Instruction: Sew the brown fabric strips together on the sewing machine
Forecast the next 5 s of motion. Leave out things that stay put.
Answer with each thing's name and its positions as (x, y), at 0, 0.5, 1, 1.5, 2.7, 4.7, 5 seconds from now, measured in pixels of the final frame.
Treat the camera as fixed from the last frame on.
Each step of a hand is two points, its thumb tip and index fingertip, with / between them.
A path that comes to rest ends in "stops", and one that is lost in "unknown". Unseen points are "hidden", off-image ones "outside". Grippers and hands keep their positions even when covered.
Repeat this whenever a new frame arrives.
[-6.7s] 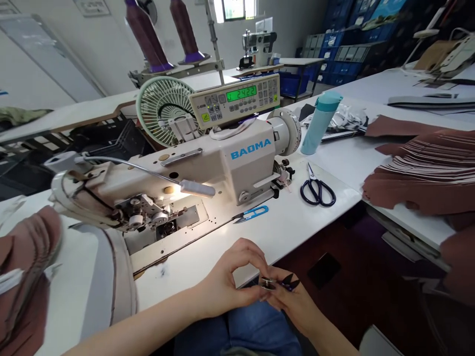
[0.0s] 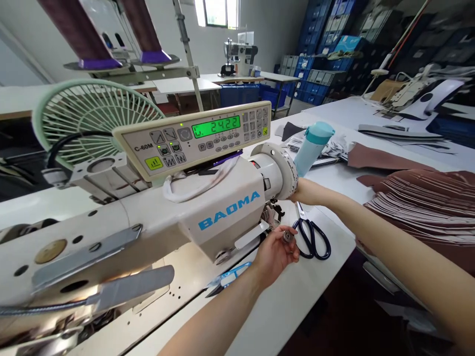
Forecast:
small metal bobbin: (287, 235) (304, 246) hidden hidden hidden hidden hidden
left hand: (285, 233)/(292, 233) (308, 250)/(314, 249) (306, 245)/(313, 249) (307, 244)/(314, 239) (307, 244)/(314, 243) stops
right hand: (276, 198)/(280, 199) (271, 193)/(269, 190) (279, 195)/(279, 198) (278, 196)/(277, 198) unknown

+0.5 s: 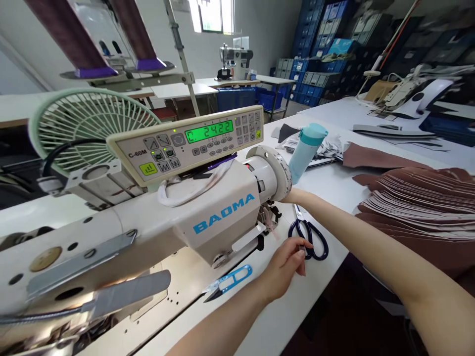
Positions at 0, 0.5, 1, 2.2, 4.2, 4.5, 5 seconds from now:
left hand: (306, 252)/(312, 251) (303, 247)/(311, 250) (305, 246)/(311, 241) (304, 246)/(311, 245) stops
right hand: (268, 195)/(267, 192) (276, 197)/(277, 200) (275, 198)/(275, 201) unknown

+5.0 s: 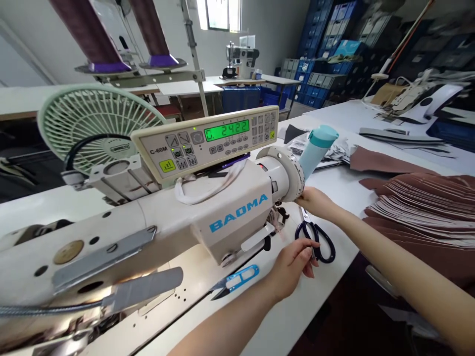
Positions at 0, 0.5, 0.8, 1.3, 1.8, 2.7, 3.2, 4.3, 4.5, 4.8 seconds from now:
left hand: (313, 247)/(319, 247) (312, 247)/(318, 248) (310, 244)/(314, 246) (309, 246)/(313, 247) (306, 244)/(310, 245) (308, 249)/(312, 247) outside/(247, 346) outside outside outside
right hand: (285, 197)/(282, 201) (290, 213)/(289, 204) (279, 211)/(284, 204) unknown

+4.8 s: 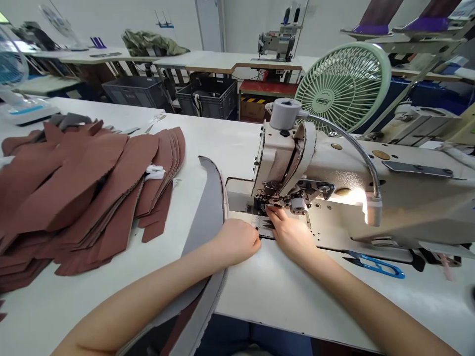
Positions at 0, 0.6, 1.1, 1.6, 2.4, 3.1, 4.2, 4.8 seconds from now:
grey and brown curved fabric piece: (205, 235) (205, 235) (205, 235) (205, 235) (205, 235) (218, 250) (229, 258) (229, 258)
purple thread snips: hidden hidden (296, 261) hidden hidden hidden (320, 234) (320, 234)
left hand: (253, 239)/(247, 248) (268, 258)/(255, 266) (270, 267)/(261, 264) (249, 204)/(239, 208) (222, 210)/(214, 218) (246, 206)/(249, 199) (248, 212)/(254, 208) (248, 210)/(252, 211)
right hand: (279, 225)/(269, 210) (280, 226)/(265, 211) (296, 250)/(277, 248) unknown

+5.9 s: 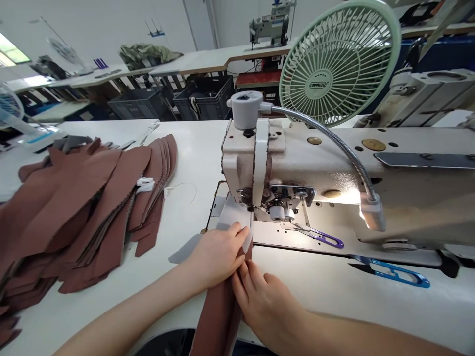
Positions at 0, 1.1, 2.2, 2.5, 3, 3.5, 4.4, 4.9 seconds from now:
grey and brown curved fabric piece: (226, 272) (226, 258) (234, 236) (237, 220) (236, 209) (225, 197) (224, 189) (218, 174)
left hand: (237, 251)/(246, 233) (236, 231)/(245, 225) (232, 237)/(240, 239) (229, 233)/(241, 235) (239, 224)/(242, 229) (242, 219)/(244, 227) (236, 224)/(237, 231) (241, 218)/(241, 224)
right hand: (238, 295)/(230, 268) (246, 265)/(236, 246) (249, 257)/(244, 254) (249, 261)/(243, 255) (252, 247)/(242, 237) (253, 248)/(242, 232) (248, 243)/(240, 235) (247, 241)/(239, 230)

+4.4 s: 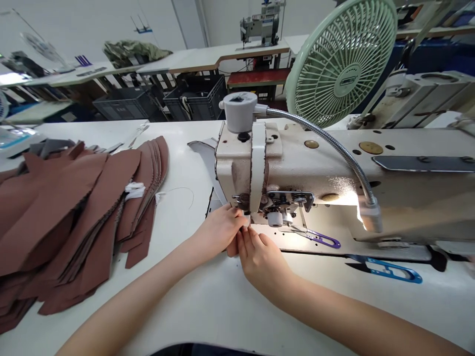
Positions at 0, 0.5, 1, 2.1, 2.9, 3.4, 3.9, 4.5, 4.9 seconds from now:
grey and brown curved fabric piece: (220, 193) (213, 177) (213, 172) (210, 171) (206, 195) (186, 329) (201, 311) (196, 303) (163, 323)
left hand: (233, 229)/(235, 236) (238, 223)/(239, 228) (237, 219)/(233, 228) unknown
right hand: (246, 249)/(238, 239) (245, 246)/(236, 235) (245, 247)/(235, 233) (237, 244)/(232, 227) (242, 245)/(246, 251) (217, 273)/(210, 270) (202, 296)/(208, 293) (206, 303)/(214, 307) (193, 300)/(199, 290)

